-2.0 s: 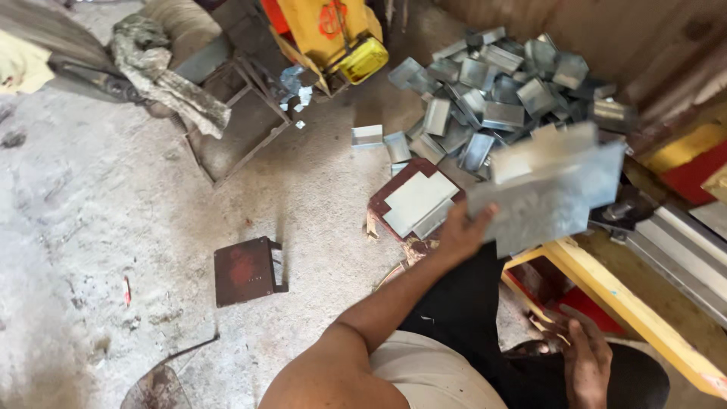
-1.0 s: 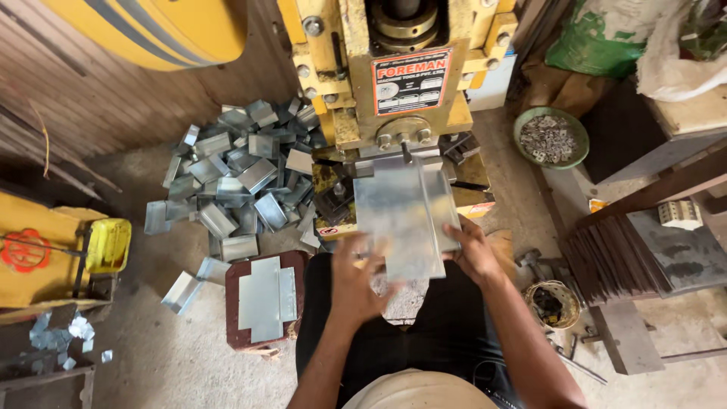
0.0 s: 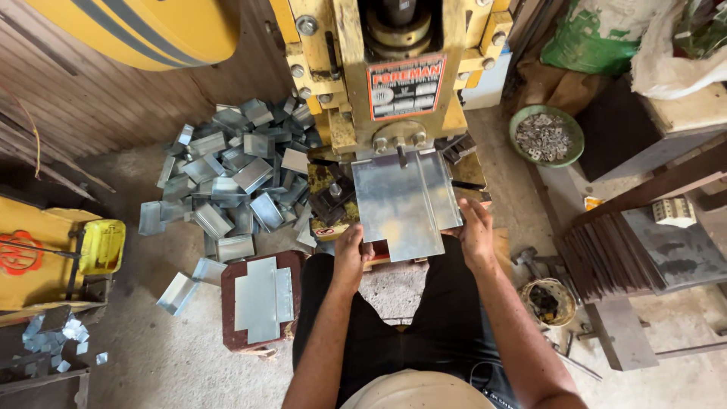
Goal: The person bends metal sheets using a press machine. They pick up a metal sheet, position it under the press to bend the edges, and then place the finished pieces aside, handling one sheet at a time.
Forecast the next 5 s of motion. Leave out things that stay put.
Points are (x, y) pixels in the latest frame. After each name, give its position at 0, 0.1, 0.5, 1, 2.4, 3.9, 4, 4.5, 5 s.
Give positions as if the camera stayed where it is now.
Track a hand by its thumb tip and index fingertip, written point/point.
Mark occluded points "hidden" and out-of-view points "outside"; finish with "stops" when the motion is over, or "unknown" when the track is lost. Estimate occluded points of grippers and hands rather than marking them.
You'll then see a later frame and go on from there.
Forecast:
notched galvanized metal sheet: (406, 204) (407, 205) (404, 194) (416, 195) (408, 198) (406, 194) (408, 192) (408, 191) (407, 182)
left hand: (361, 223)/(372, 229) (347, 220)/(368, 220) (343, 225)/(376, 221) (418, 242)/(425, 224) (368, 228)/(373, 226) (379, 229)/(377, 216) (378, 226)/(368, 213) (382, 245)/(391, 239) (407, 192)/(412, 209)
right hand: (464, 201)/(452, 198) (475, 195)/(456, 202) (452, 179)/(445, 182) (484, 214)/(453, 223) (477, 209)/(457, 210) (423, 228)/(411, 225) (421, 221)/(414, 225) (418, 220)/(416, 223) (458, 211)/(440, 213)

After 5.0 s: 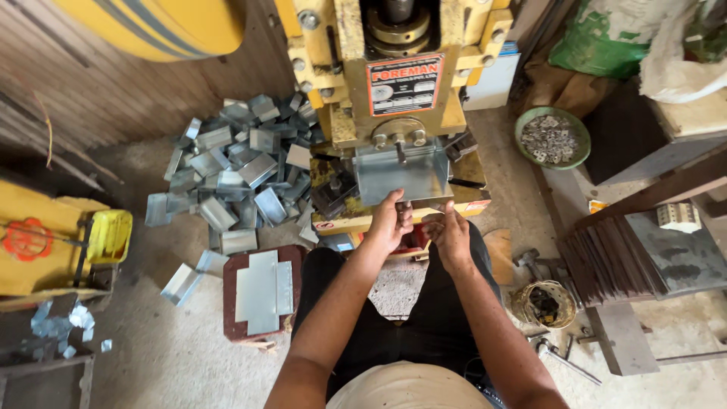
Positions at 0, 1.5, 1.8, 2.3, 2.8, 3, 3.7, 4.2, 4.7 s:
notched galvanized metal sheet: (402, 175) (404, 167) (406, 167) (421, 219) (293, 258) (241, 157) (205, 132) stops
notched galvanized metal sheet: (264, 292) (264, 292) (264, 292) (264, 292) (264, 292) (264, 292) (264, 282) (224, 219) (388, 249)
left hand: (401, 184)/(406, 202) (372, 195)/(354, 188) (357, 186)/(353, 173) (360, 240)/(365, 243) (276, 287)/(282, 302) (215, 230)/(239, 212) (262, 292)/(262, 314) (235, 261)/(231, 264) (383, 308)/(381, 281)
right hand: (452, 204)/(434, 206) (426, 188)/(446, 167) (424, 185)/(455, 151) (449, 218)/(457, 200) (360, 287)/(353, 279) (372, 279)/(365, 273) (405, 270)/(398, 267) (401, 269)/(393, 265) (450, 261)/(412, 253)

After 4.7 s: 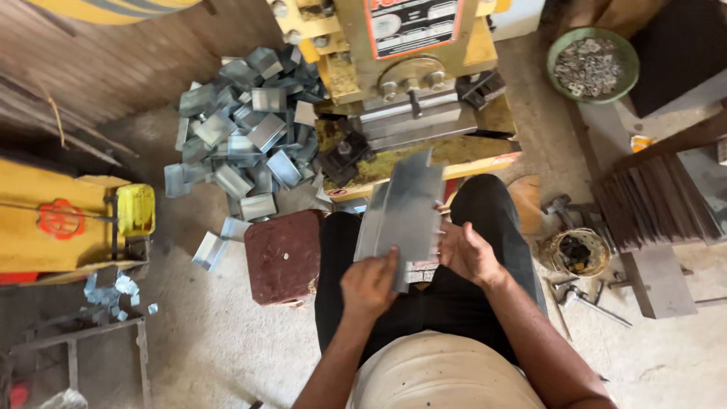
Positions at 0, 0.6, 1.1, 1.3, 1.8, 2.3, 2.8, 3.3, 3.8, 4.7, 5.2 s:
notched galvanized metal sheet: (400, 216) (422, 220) (418, 215) (421, 219) (421, 204) (444, 189) (440, 190) (440, 186) (445, 185) (462, 176) (457, 187)
left hand: (398, 277)/(394, 251) (419, 295)/(405, 262) (431, 302)/(437, 295) (447, 318)/(455, 311) (412, 291)/(421, 288) (399, 261)/(397, 262) (395, 271)/(397, 272) (385, 259)/(382, 264) (385, 244)/(383, 246) (418, 251)/(410, 254) (400, 248)/(402, 248)
right hand: (467, 225)/(425, 219) (468, 237)/(459, 216) (463, 232)/(452, 218) (464, 230)/(451, 219) (452, 234)/(450, 213) (455, 233)/(450, 222) (459, 232)/(460, 217) (463, 229)/(458, 213) (458, 229)/(447, 233) (474, 221)/(467, 227) (474, 228)/(472, 227)

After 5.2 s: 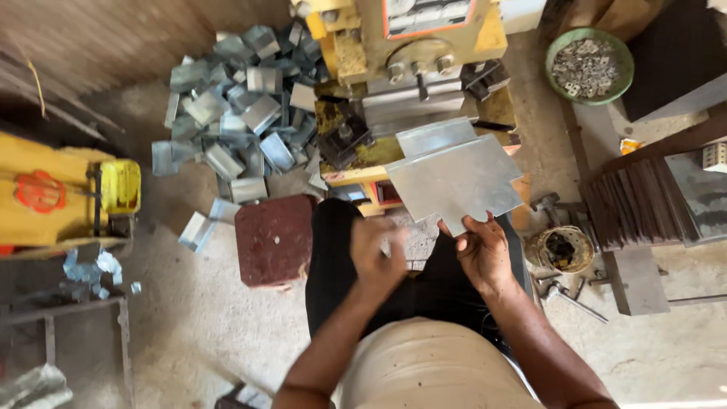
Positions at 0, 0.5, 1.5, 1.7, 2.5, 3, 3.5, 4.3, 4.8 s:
notched galvanized metal sheet: (454, 175) (459, 171) (419, 144) (417, 147) (421, 146) (425, 136) (419, 136) (418, 132) (412, 132)
left hand: (395, 234)/(397, 233) (384, 229)/(370, 202) (366, 166)/(376, 164) (356, 159)/(377, 165) (381, 190)/(407, 170) (383, 163)/(386, 160) (374, 169)/(376, 162) (346, 163)/(380, 158) (382, 168)/(382, 159)
right hand: (470, 216)/(468, 215) (478, 218)/(475, 214) (474, 149)/(470, 129) (489, 135)/(469, 127) (449, 204)/(429, 194) (489, 153)/(468, 159) (503, 135)/(463, 146) (472, 119)/(457, 136) (433, 174)/(426, 166)

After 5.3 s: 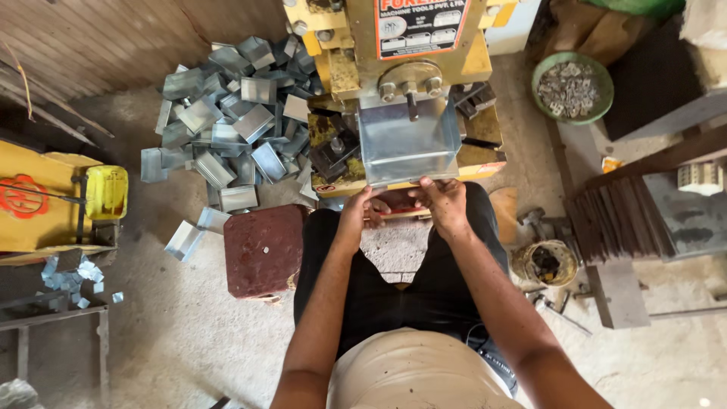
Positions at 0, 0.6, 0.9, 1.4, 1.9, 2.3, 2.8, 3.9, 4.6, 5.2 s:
notched galvanized metal sheet: (409, 143) (409, 133) (410, 133) (422, 162) (410, 130) (412, 130) (415, 127) (224, 141) hidden hidden
maroon plastic stool: (264, 250) (264, 250) (264, 250) (264, 250) (264, 250) (264, 250) (264, 250) (264, 250) (278, 243) (240, 271)
left hand: (367, 186)/(385, 187) (410, 148)/(420, 164) (419, 160)/(420, 176) (349, 179)/(375, 175) (379, 161)/(374, 158) (382, 161)/(361, 144) (398, 165)/(369, 136) (219, 206)/(227, 193) (255, 269)/(263, 290) (223, 266)/(199, 272)
right hand: (424, 178)/(421, 176) (452, 179)/(439, 177) (467, 180)/(438, 184) (453, 180)/(474, 153) (435, 151)/(452, 126) (438, 150)/(457, 123) (439, 142)/(453, 116) (336, 237)/(333, 226) (289, 240)/(291, 236) (279, 200)/(281, 196)

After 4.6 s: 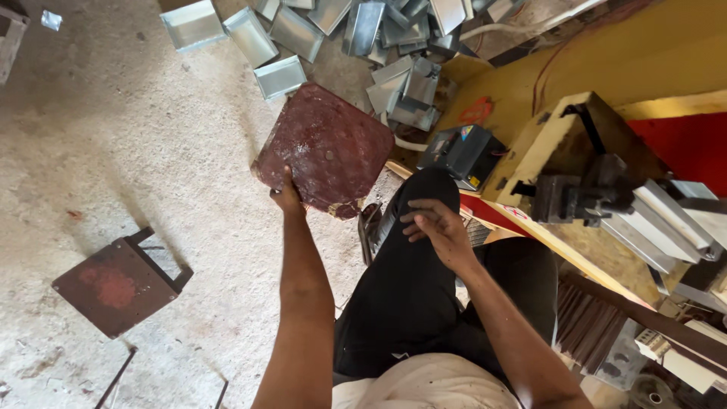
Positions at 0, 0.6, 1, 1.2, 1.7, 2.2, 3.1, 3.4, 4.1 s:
notched galvanized metal sheet: (387, 89) (387, 89) (387, 89) (387, 89) (415, 76) (424, 74) (357, 36) (320, 30) (346, 154)
maroon plastic stool: (325, 148) (274, 158) (269, 144) (268, 132) stops
left hand: (288, 164)/(270, 181) (249, 131)/(212, 117) (301, 115)/(271, 95) (303, 111)/(272, 91) (304, 111)/(273, 88) (301, 106)/(272, 86) (309, 131)/(283, 110) (308, 123)/(270, 103) (282, 192)/(319, 187)
right hand: (419, 217)/(412, 204) (415, 144)/(412, 135) (394, 109)/(395, 105) (384, 114)/(388, 107) (394, 108)/(394, 97) (397, 95)/(403, 91) (388, 47)/(386, 48) (342, 69)/(338, 58) (407, 195)/(399, 190)

